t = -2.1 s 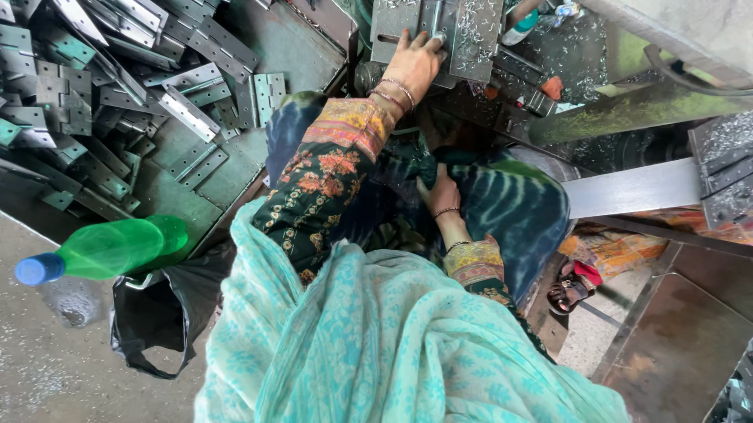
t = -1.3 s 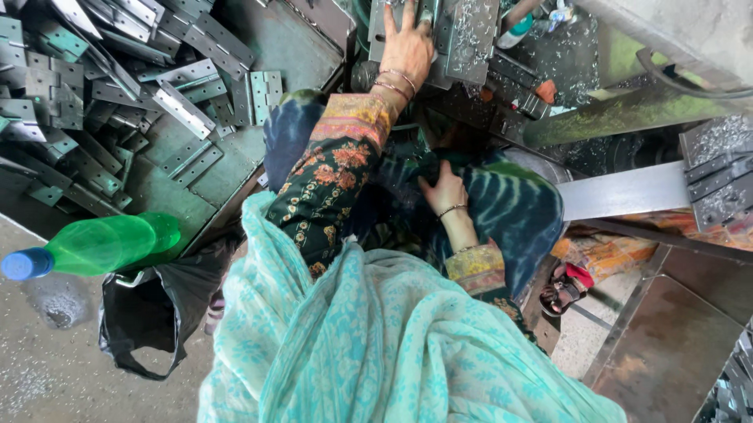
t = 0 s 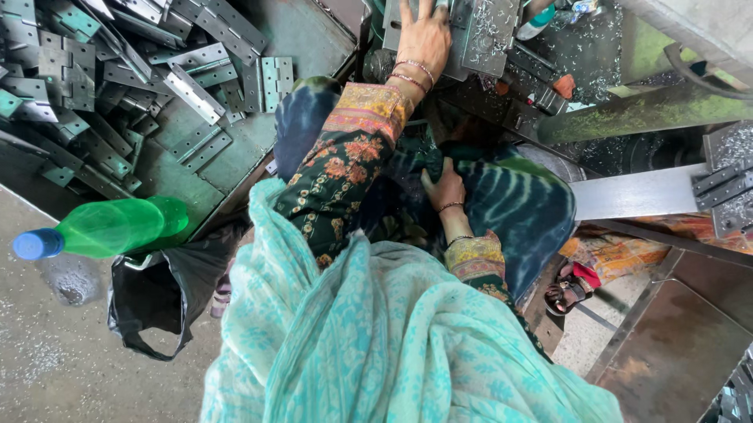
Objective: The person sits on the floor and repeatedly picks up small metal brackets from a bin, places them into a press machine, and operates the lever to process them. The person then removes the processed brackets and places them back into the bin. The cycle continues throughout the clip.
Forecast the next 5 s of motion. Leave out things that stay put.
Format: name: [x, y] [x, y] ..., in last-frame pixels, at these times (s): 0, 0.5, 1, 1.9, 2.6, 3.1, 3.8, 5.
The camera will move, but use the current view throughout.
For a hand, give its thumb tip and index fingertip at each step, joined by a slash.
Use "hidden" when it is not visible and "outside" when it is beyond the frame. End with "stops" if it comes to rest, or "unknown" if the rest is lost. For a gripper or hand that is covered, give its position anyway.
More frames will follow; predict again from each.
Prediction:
bent metal lever with black grip: [432, 156] [429, 163] [434, 148] [460, 122] [437, 133] [436, 156] stops
steel butt hinge: [451, 11] [452, 15] outside [450, 45] [449, 51] [445, 28] [447, 8] outside
left hand: [437, 40]/[439, 28] [439, 31]/[445, 17] [435, 34]/[435, 22] [436, 55]/[438, 40] [427, 52]/[434, 31] [431, 69]/[429, 61] [430, 46]/[429, 39] [436, 41]/[430, 23]
right hand: [424, 172]/[444, 160] [422, 176]/[444, 161] [426, 169]/[445, 156] [454, 130]/[473, 112] [454, 99]/[454, 70] [429, 180]/[451, 151] [420, 181]/[443, 157] [424, 184]/[446, 156]

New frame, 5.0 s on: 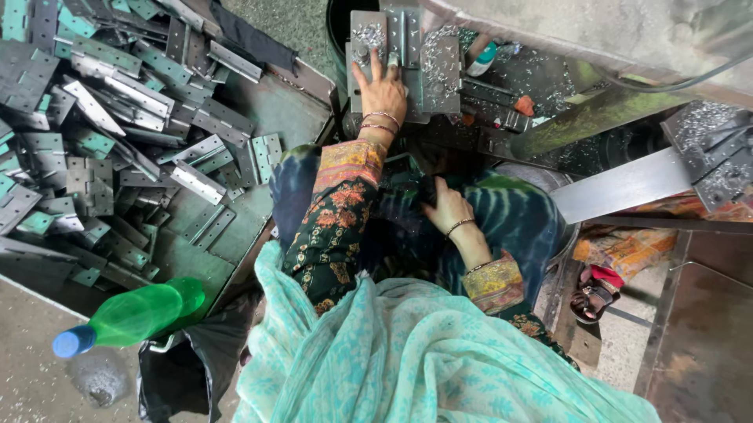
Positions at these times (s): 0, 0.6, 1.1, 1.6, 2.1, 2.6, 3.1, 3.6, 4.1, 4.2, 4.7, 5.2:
bent metal lever with black grip: [425, 183] [418, 172] [424, 168] [426, 168] [429, 171] [426, 169] [428, 168] [434, 175] [432, 179] [431, 179] [428, 190] [429, 192]
steel butt hinge: [404, 39] [401, 18] hidden hidden hidden hidden hidden hidden hidden hidden hidden hidden
steel butt hinge: [266, 156] [266, 156] [268, 146] [268, 144] [272, 145] [260, 155] [301, 74] [422, 91] [411, 49] stops
left hand: [402, 85]/[395, 71] [393, 65]/[383, 41] [268, 148]/[254, 138] [264, 147]/[248, 134] [275, 152]/[247, 139] [235, 151]/[212, 127] [273, 87]/[274, 48] [401, 100]/[412, 77] [404, 107]/[420, 86] [409, 107]/[421, 86] [421, 96]/[422, 81] [406, 90]/[406, 80]
right hand: [424, 209]/[440, 179] [417, 195]/[431, 168] [434, 188]/[432, 176] [442, 186]/[435, 180] [441, 190]/[439, 180] [435, 190]/[436, 178] [435, 188]/[438, 175] [443, 194]/[445, 182] [431, 203]/[446, 178] [430, 203]/[446, 181] [419, 208]/[435, 185] [425, 208]/[441, 183]

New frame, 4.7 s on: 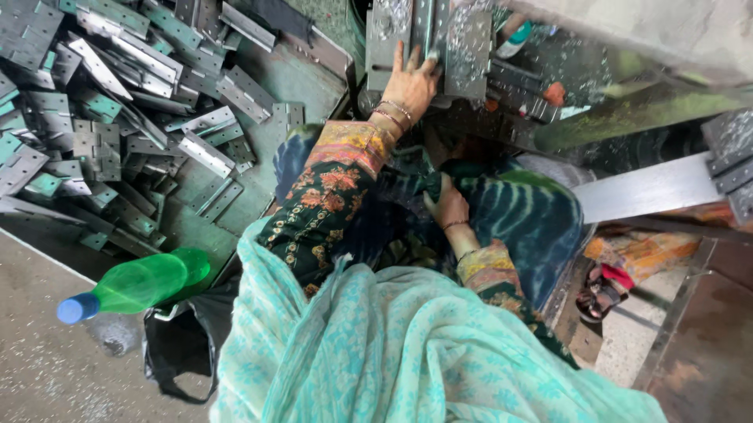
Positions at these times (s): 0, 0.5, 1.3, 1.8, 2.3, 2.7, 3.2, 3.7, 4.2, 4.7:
bent metal lever with black grip: [431, 176] [432, 178] [430, 174] [433, 176] [430, 166] [430, 158] [435, 142] [425, 154] [425, 154] [429, 159]
steel butt hinge: [429, 32] [428, 28] [426, 22] [429, 20] [420, 13] [413, 57] [420, 67] [449, 67] [429, 76] [417, 61]
left hand: [430, 78]/[433, 61] [416, 70]/[416, 60] [419, 60]/[415, 47] [422, 59]/[419, 42] [416, 60]/[409, 43] [408, 88]/[402, 73] [407, 69]/[407, 54] [423, 54]/[429, 47] [410, 71]/[412, 50] [411, 91]/[405, 80]
right hand: [420, 194]/[438, 172] [426, 195]/[445, 170] [422, 192]/[441, 169] [427, 193]/[447, 170] [424, 189]/[443, 166] [423, 179]/[443, 153] [432, 161]/[449, 139] [472, 93]/[480, 81] [439, 122]/[433, 105] [428, 170]/[439, 140]

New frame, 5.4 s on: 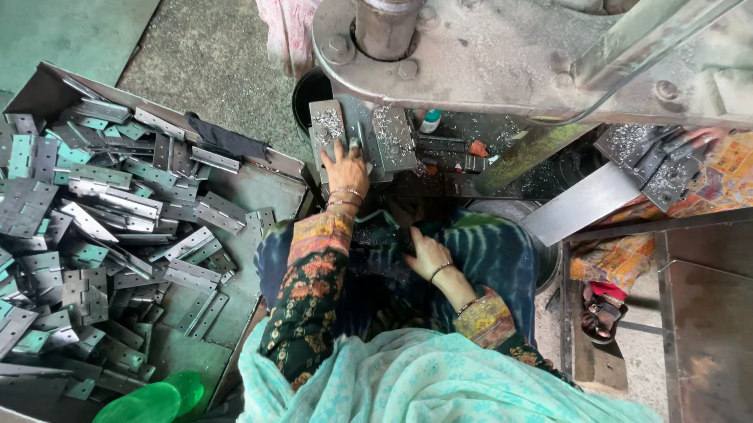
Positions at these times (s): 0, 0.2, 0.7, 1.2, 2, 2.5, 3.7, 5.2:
steel butt hinge: [360, 141] [366, 134] [367, 139] [370, 141] [364, 130] [364, 124] hidden hidden
steel butt hinge: [192, 276] [192, 276] [192, 276] [192, 276] [192, 276] [192, 276] [192, 276] [211, 289]
left hand: [363, 164]/[358, 157] [370, 159]/[365, 151] [371, 164]/[368, 160] [370, 164]/[368, 157] [364, 159]/[363, 151] [372, 162]/[366, 155] [239, 244]/[226, 237] [216, 285]/[201, 267]
right hand: [407, 258]/[415, 227] [405, 260]/[415, 231] [410, 255]/[419, 231] [405, 258]/[419, 235] [409, 256]/[420, 235] [403, 254]/[416, 232] [404, 252]/[411, 231] [397, 261]/[404, 239]

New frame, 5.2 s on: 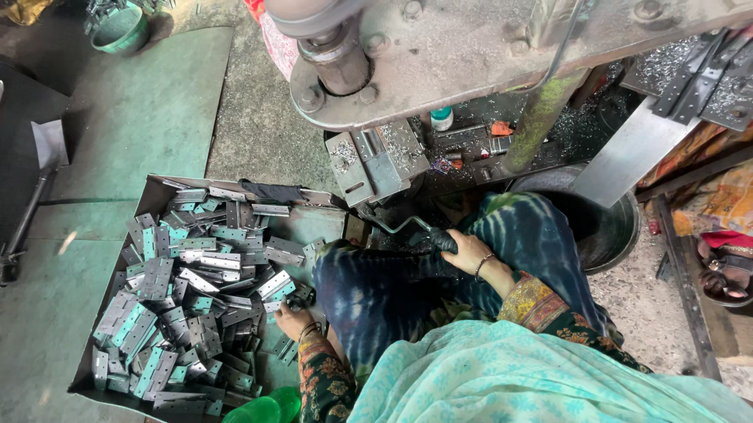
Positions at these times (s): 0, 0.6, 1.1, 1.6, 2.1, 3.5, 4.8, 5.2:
steel butt hinge: [280, 305] [279, 308] [281, 303] [265, 274] [337, 198] [370, 168] [365, 150] [362, 143]
left hand: [293, 304]/[279, 292] [302, 301]/[270, 303] [284, 301]/[261, 319] [271, 267]/[250, 272] [339, 191]/[317, 180] [392, 186]/[384, 180] [392, 171]/[386, 170] [391, 167]/[386, 161]
right hand: [443, 255]/[447, 233] [445, 251]/[448, 228] [449, 245]/[452, 221] [444, 240]/[447, 218] [439, 247]/[442, 222] [439, 245]/[443, 219] [442, 247]/[454, 226] [445, 243]/[456, 223]

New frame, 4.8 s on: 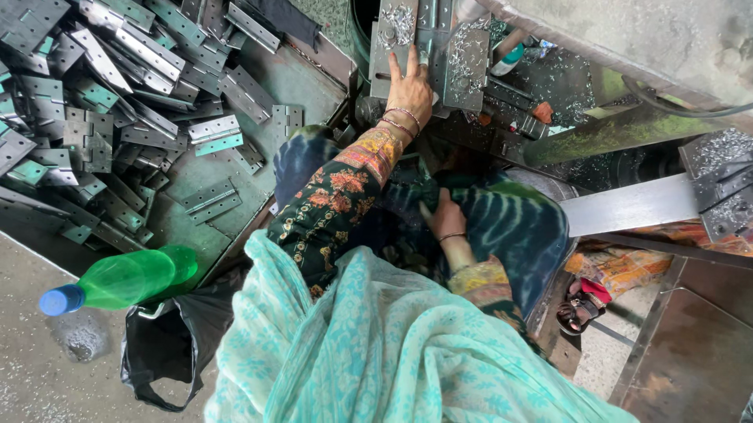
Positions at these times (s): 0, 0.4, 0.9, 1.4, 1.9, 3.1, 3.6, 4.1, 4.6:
bent metal lever with black grip: [428, 189] [432, 185] [425, 191] [423, 198] [430, 188] [433, 176] [440, 168] stops
steel butt hinge: [429, 56] [432, 46] [432, 45] [431, 47] [431, 35] [419, 81] [446, 95] [438, 104] [429, 108]
left hand: [424, 98]/[415, 90] [426, 92]/[421, 80] [426, 85]/[423, 71] [426, 71]/[419, 61] [426, 75]/[419, 66] [417, 106]/[412, 94] [422, 93]/[419, 83] [415, 85]/[413, 65] [431, 139]/[422, 108]
right hand: [421, 205]/[442, 191] [427, 203]/[446, 190] [420, 207]/[439, 191] [415, 209]/[434, 195] [424, 207]/[442, 191] [422, 193]/[442, 178] [451, 144]/[462, 130] [455, 136]/[458, 122] [443, 166]/[451, 139]

